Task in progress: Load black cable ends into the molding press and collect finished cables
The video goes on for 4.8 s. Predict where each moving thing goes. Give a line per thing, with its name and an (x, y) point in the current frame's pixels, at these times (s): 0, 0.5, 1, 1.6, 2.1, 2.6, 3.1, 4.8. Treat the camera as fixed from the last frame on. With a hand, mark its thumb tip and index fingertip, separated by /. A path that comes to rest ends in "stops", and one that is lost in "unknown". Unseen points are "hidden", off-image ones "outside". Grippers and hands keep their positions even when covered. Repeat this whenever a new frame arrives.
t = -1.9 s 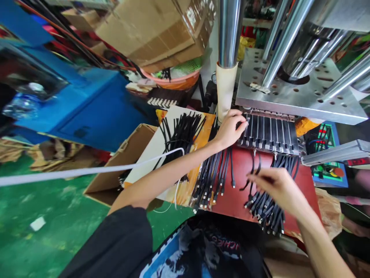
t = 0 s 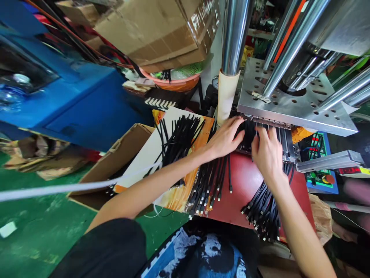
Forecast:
pair of flat black cables: hidden (228, 214) (254, 214) (260, 207) (254, 206) (249, 177) (261, 138) (264, 136)
left hand: (242, 130)/(246, 122) (230, 200)/(235, 198) (260, 205)/(263, 211) (261, 207)/(263, 189) (265, 196)/(263, 197) (260, 146)/(256, 149) (250, 140)/(259, 133) (259, 126)/(257, 128)
right hand: (256, 137)/(253, 130) (244, 224)/(250, 237) (257, 251)/(258, 267) (249, 212)/(243, 220) (252, 206)/(249, 213) (239, 206)/(242, 220) (259, 128)/(261, 134) unknown

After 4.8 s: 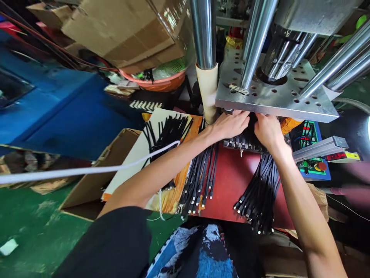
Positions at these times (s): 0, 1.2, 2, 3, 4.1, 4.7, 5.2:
pair of flat black cables: hidden hidden (262, 201) (248, 197) (266, 142) (265, 136) (264, 134)
left hand: (244, 121)/(244, 124) (260, 200)/(249, 204) (267, 199)/(259, 205) unknown

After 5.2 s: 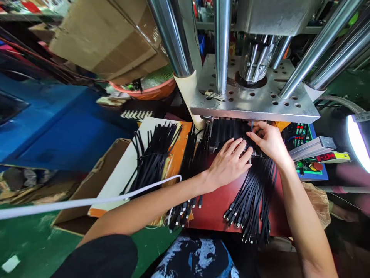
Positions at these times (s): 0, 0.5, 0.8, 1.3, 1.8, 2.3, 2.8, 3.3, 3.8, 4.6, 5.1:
pair of flat black cables: hidden hidden hidden hidden hidden (257, 215) (221, 201) (229, 214) (249, 207) (241, 211) (249, 167)
single flat black cable: hidden hidden hidden hidden (198, 173) (208, 176) (209, 193) stops
left hand: (248, 165)/(250, 149) (250, 139)/(248, 125) (246, 122)/(242, 124) (222, 167)/(218, 167) (200, 173)/(198, 176) (211, 180)/(207, 182) (223, 210)/(218, 213) (225, 234)/(218, 242) (232, 249)/(231, 245) (253, 200)/(253, 203) (254, 136)/(253, 141)
right hand: (249, 133)/(248, 126) (256, 131)/(248, 122) (256, 121)/(252, 118) (261, 165)/(267, 166) (260, 191)/(263, 197) (253, 218)/(256, 226) (220, 227)/(223, 238) (221, 248)/(226, 258) (249, 210)/(245, 220) (244, 209)/(242, 219) (244, 200)/(252, 213)

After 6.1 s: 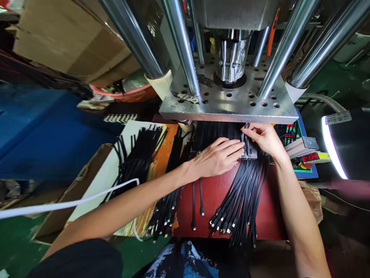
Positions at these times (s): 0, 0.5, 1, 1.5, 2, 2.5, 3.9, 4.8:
left hand: (236, 161)/(244, 153) (246, 170)/(248, 152) (250, 163)/(249, 143) (246, 123)/(243, 124) (245, 129)/(250, 124) (183, 235)/(187, 238) outside (217, 231)/(220, 203)
right hand: (242, 130)/(249, 138) (244, 129)/(246, 133) (260, 149)/(248, 136) (251, 115)/(248, 109) (256, 133)/(247, 119) (275, 244)/(275, 242) unknown

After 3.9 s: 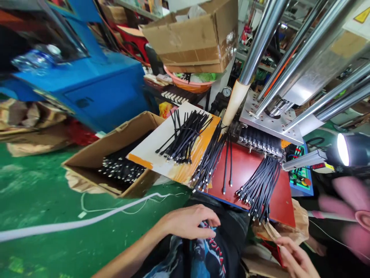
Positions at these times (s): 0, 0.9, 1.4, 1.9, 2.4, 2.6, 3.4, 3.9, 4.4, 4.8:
left hand: (215, 231)/(221, 225) (244, 196)/(246, 179) (255, 189)/(255, 177) (256, 190)/(254, 179) (255, 189)/(255, 177) (254, 189)/(255, 178) (254, 189)/(254, 178) (255, 190)/(256, 179) stops

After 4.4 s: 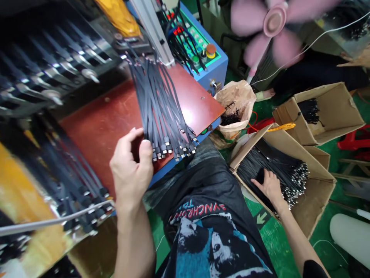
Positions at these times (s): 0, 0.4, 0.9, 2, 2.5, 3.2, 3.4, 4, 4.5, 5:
thick bundle of black cables: (269, 179) (271, 179) (273, 183) (292, 182) (359, 224) hidden hidden (85, 121) (102, 121) (111, 130)
left hand: (148, 143)/(143, 128) (150, 143)/(145, 129) (151, 142)/(149, 129) (170, 168)/(155, 152) (286, 208)/(287, 182) (220, 187)/(221, 171) (173, 153)/(184, 140) (153, 134)/(145, 112) (143, 149)/(136, 123) (109, 198)/(109, 171)
right hand: (254, 177)/(264, 169) (253, 174)/(261, 173) (256, 185)/(256, 173) (280, 186)/(283, 189) (361, 217)/(364, 217) (151, 67)/(167, 74) (103, 54)/(121, 70) unknown

